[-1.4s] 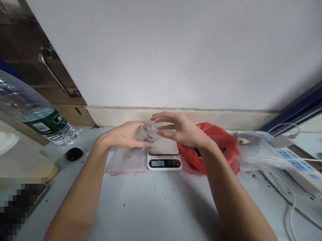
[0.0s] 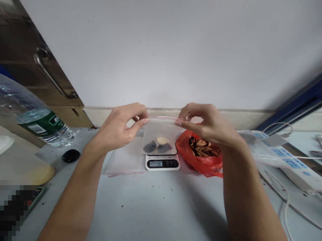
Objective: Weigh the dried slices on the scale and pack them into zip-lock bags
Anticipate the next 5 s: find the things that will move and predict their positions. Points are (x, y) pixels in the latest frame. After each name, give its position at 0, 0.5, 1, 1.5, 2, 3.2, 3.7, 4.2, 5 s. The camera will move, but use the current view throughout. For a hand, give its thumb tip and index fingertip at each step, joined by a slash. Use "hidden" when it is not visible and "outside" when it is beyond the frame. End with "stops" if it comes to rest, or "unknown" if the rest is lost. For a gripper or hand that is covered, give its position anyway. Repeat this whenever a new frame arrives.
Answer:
clear zip-lock bag: (160, 136) (157, 119) (254, 114) (251, 141) stops
portion of dried slices: (157, 145) (144, 123) (234, 113) (237, 123) (240, 131) (240, 131) (240, 131) (240, 131) hidden
portion of dried slices: hidden hidden hidden hidden (196, 142) (163, 136) (163, 141) (164, 142) (161, 142)
left hand: (150, 118)/(146, 125) (144, 106)/(146, 112) (192, 130)/(193, 131) (190, 138)/(188, 144) (183, 137)/(182, 142) (144, 144)/(144, 144) (143, 142)/(145, 140) (143, 143)/(144, 141) (132, 174)/(138, 157)
right hand: (171, 122)/(178, 127) (181, 129)/(176, 108) (269, 113)/(249, 110) (247, 135)/(236, 134) (196, 150)/(194, 149) (164, 137)/(161, 139) (165, 134)/(166, 140) (161, 136)/(159, 136) (178, 133)/(175, 131)

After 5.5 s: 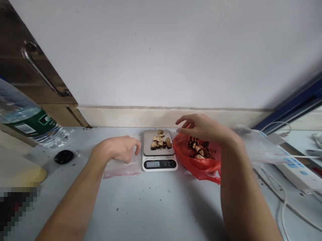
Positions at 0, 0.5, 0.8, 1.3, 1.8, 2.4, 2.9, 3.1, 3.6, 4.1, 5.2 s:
clear zip-lock bag: (123, 163) (144, 139) (150, 139) (148, 127) (139, 131) (138, 131) (138, 133) (139, 134) (138, 134) (138, 134) (137, 138)
single dried slice: hidden hidden hidden hidden (168, 142) (170, 143) (172, 138) (173, 138) (175, 138) hidden hidden
left hand: (124, 162)/(135, 157) (145, 130)/(135, 121) (145, 128)/(135, 119) (160, 147)/(151, 101) (147, 141)/(143, 127) (147, 139)/(141, 130) (147, 142)/(142, 133) (147, 143)/(144, 135) (145, 144)/(143, 133) (145, 144)/(142, 135) (143, 147)/(140, 138)
right hand: (178, 130)/(175, 127) (145, 136)/(156, 131) (159, 133)/(153, 134) (143, 125)/(158, 128) (172, 144)/(173, 139) (179, 142)/(172, 136) (182, 138)/(178, 131) (182, 139)/(178, 131) (184, 138)/(179, 131) (202, 128)/(201, 124) (153, 148)/(155, 135)

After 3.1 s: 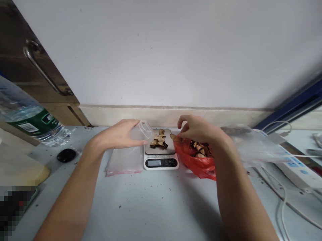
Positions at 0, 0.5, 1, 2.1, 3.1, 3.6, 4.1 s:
clear zip-lock bag: (141, 133) (140, 133) (140, 133) (139, 137) (140, 139) (141, 142) (142, 138)
left hand: (149, 142)/(145, 134) (147, 142)/(145, 132) (147, 143)/(143, 134) (145, 146)/(142, 137) (150, 149)/(148, 139) (148, 153)/(148, 130) (148, 149)/(151, 121)
right hand: (183, 138)/(179, 130) (185, 137)/(181, 130) (203, 127)/(203, 123) (154, 147)/(156, 134) (155, 137)/(145, 120) (154, 137)/(153, 135) (154, 135)/(145, 130)

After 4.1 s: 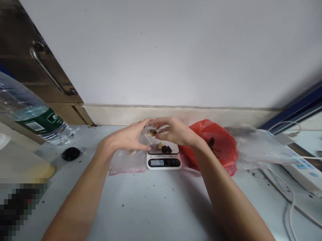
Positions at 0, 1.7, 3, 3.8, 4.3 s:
clear zip-lock bag: (145, 137) hidden (163, 136) (144, 126) (273, 111)
portion of dried slices: (160, 142) hidden (164, 145) (137, 134) (242, 111)
right hand: (157, 134)/(147, 129) (150, 143)/(143, 141) (162, 122)/(165, 121) (187, 124)/(185, 117) (281, 112)/(253, 105)

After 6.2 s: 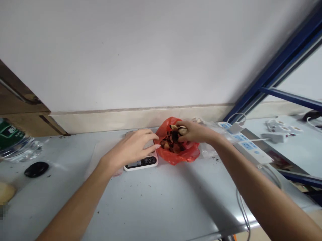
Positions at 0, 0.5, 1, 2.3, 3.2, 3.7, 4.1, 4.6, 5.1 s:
clear zip-lock bag: (103, 155) (103, 155) (103, 155) (100, 165) (104, 145) (118, 134) (109, 136) (114, 140) (115, 143)
portion of dried slices: (177, 133) (133, 137) (134, 140) (130, 146) (130, 146) (130, 146) (135, 141) (142, 141) (133, 135)
left hand: (158, 143)/(158, 145) (120, 148)/(121, 143) (122, 149)/(123, 143) (106, 173)/(113, 164) (117, 135)/(108, 125) (132, 150)/(127, 111) (117, 146)/(117, 126) (123, 151)/(125, 131) (130, 154)/(132, 136)
right hand: (181, 139)/(173, 133) (142, 145)/(135, 140) (147, 146)/(135, 134) unknown

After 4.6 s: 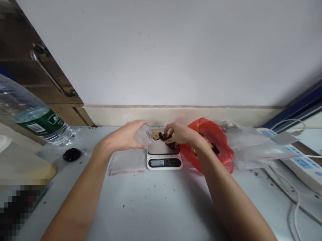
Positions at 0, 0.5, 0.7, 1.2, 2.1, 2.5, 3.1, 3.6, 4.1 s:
clear zip-lock bag: (143, 136) (147, 139) (142, 132) (135, 137) (158, 131) (158, 135) (154, 131) (149, 126) (227, 105)
portion of dried slices: (165, 139) (160, 133) (157, 136) (158, 132) (159, 139) (159, 144) (150, 140) (146, 135) (214, 112)
left hand: (148, 148)/(149, 127) (157, 153)/(157, 133) (153, 144)/(150, 125) (143, 146)/(144, 128) (148, 118)/(149, 119) (150, 118)/(152, 125) (142, 111)/(143, 119) (134, 105)/(136, 112) (234, 102)/(237, 101)
right hand: (168, 142)/(164, 138) (160, 137)/(150, 139) (157, 125)/(148, 123) (158, 134)/(156, 134) (158, 121)/(169, 120) (155, 123)/(158, 123) (168, 119)/(169, 124) (168, 113)/(185, 120) (223, 108)/(205, 106)

